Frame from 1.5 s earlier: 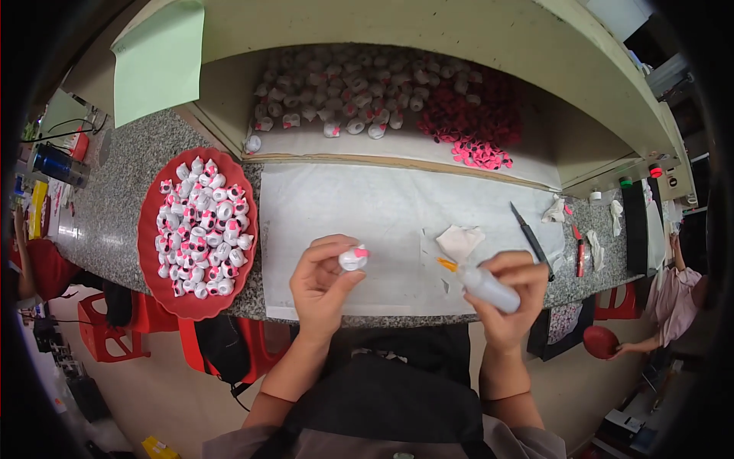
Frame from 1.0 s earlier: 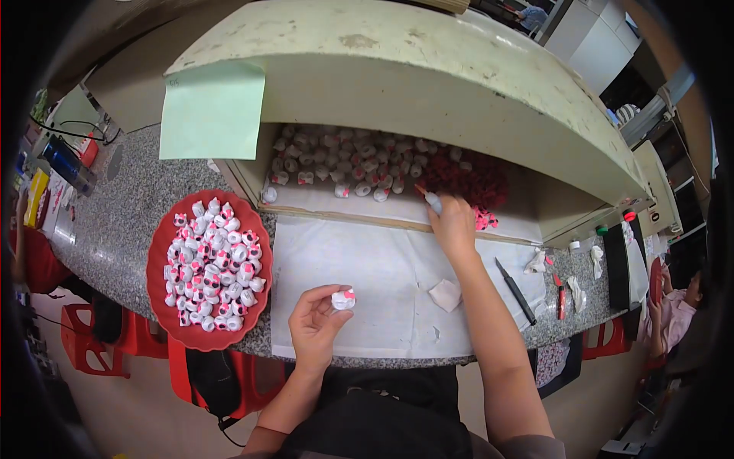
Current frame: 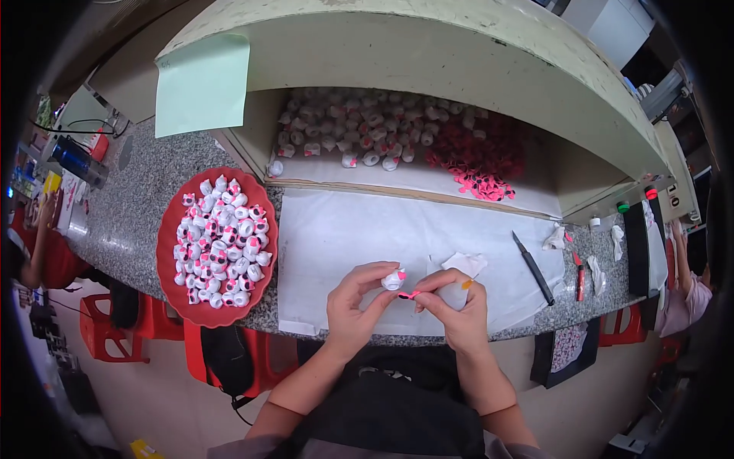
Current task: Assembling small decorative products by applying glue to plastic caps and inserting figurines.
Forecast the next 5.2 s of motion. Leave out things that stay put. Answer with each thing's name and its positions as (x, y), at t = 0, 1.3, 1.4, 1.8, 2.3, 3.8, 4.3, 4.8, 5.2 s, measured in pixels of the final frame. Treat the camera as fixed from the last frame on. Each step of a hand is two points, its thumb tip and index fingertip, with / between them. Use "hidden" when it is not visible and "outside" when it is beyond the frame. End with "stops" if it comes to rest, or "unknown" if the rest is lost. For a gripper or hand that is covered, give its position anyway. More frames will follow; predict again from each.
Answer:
translucent glue bottle with orange nozzle: (454, 294) (437, 298) (434, 297) (445, 293) (422, 297) (459, 292) (478, 296) (473, 329) (438, 350)
white cat-head figurine with pink bow: (393, 280) (402, 297) (400, 297) (412, 297) (386, 303) hidden hidden hidden hidden
white cat-head figurine with pink bow: (407, 155) (407, 155) (407, 155) hidden hidden (407, 155) (407, 194) (386, 286) (388, 289)
left hand: (392, 295)/(387, 272) (393, 308)/(396, 290) (391, 307)/(394, 290) (402, 311)/(405, 296) (379, 314)/(381, 298) (400, 167)/(402, 150) (408, 202)/(412, 187) (387, 300)/(381, 267) (386, 306)/(386, 269)
right hand: (417, 300)/(423, 292) (403, 310)/(406, 290) (401, 310)/(404, 290) (416, 305)/(423, 283) (389, 313)/(396, 293) (455, 301)/(458, 280) (478, 305)/(477, 282) (455, 342)/(487, 321) (409, 366)/(449, 352)

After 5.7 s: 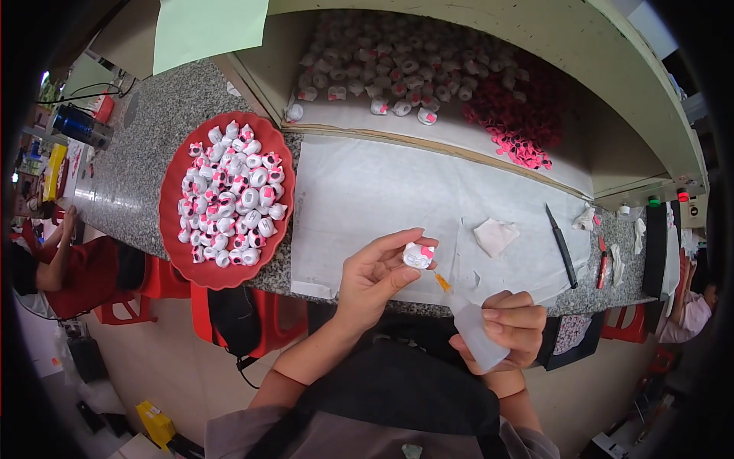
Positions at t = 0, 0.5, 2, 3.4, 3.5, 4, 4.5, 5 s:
translucent glue bottle with orange nozzle: (476, 332) (472, 331) (481, 122) (523, 215) (509, 240) (480, 276) (472, 278) (466, 281)
white cat-head figurine with pink bow: (419, 255) (421, 256) (381, 234) (393, 234) (390, 238) (420, 260) (418, 268) (427, 277)
tiny pink sunglasses: hidden hidden hidden (488, 217) (464, 239) (426, 276) (420, 276) (427, 285)
left hand: (419, 274)/(416, 230) (421, 274)/(420, 232) (385, 253)/(376, 215) (397, 255)/(393, 220) (395, 259)/(390, 225) (414, 272)/(418, 246) (419, 284)/(420, 256) (416, 294)/(424, 267)
right hand: (442, 352)/(489, 330) (435, 349)/(486, 334) (475, 126)/(484, 114) (493, 220)/(499, 206) (468, 243)/(477, 235) (438, 279)/(446, 273) (429, 282)/(442, 270) (424, 297)/(434, 267)

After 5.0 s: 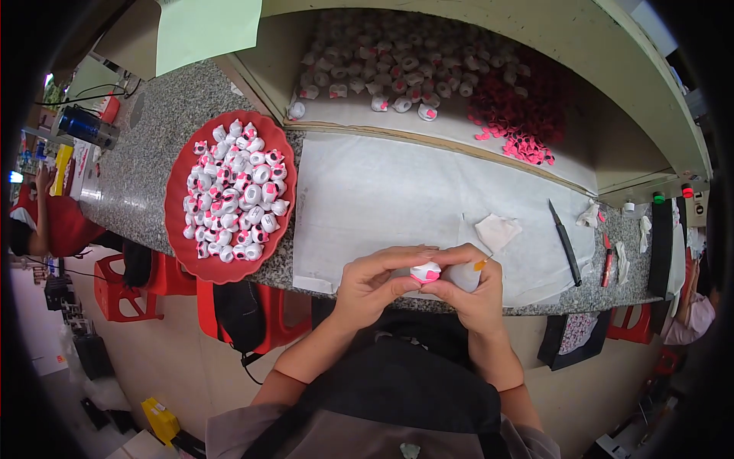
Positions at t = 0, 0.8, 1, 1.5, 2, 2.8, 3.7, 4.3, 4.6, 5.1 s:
translucent glue bottle with orange nozzle: (464, 275) (467, 277) (466, 279) (467, 275) (475, 273) (517, 264) (520, 302) (476, 327) stops
white cat-head figurine with pink bow: (428, 111) (428, 111) (428, 111) (428, 111) (428, 111) hidden (412, 244) (422, 253) stops
left hand: (414, 288)/(422, 261) (419, 285)/(428, 258) (418, 286)/(427, 259) (418, 280)/(423, 256) (417, 274)/(424, 248) (423, 125)/(434, 111) (416, 258)/(418, 232) (423, 272)/(418, 237) stops
right hand: (422, 292)/(433, 261) (428, 287)/(436, 262) (429, 287)/(432, 260) (429, 283)/(432, 259) (437, 279)/(439, 250) (509, 275)/(515, 249) (511, 321)/(539, 288) (438, 343)/(488, 327) (439, 351)/(486, 327) (440, 340)/(488, 331)

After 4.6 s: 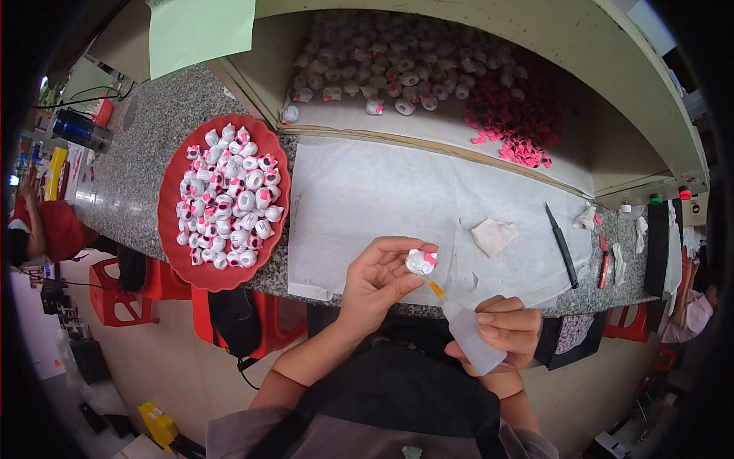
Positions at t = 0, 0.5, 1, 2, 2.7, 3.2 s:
translucent glue bottle with orange nozzle: (473, 335) (474, 334) (474, 335) (519, 290) (504, 176) (486, 268)
white cat-head figurine with pink bow: (421, 262) (423, 262) (422, 263) (391, 240) (370, 230) (394, 242)
left hand: (420, 282)/(418, 244) (422, 281)/(420, 246) (422, 283)/(419, 245) (393, 261)/(384, 227) (379, 251)/(367, 217) (399, 261)/(388, 233)
right hand: (438, 358)/(485, 335) (438, 347)/(487, 338) (437, 355)/(488, 336) (496, 294)/(535, 282) (498, 173)/(499, 163) (443, 270)/(449, 260)

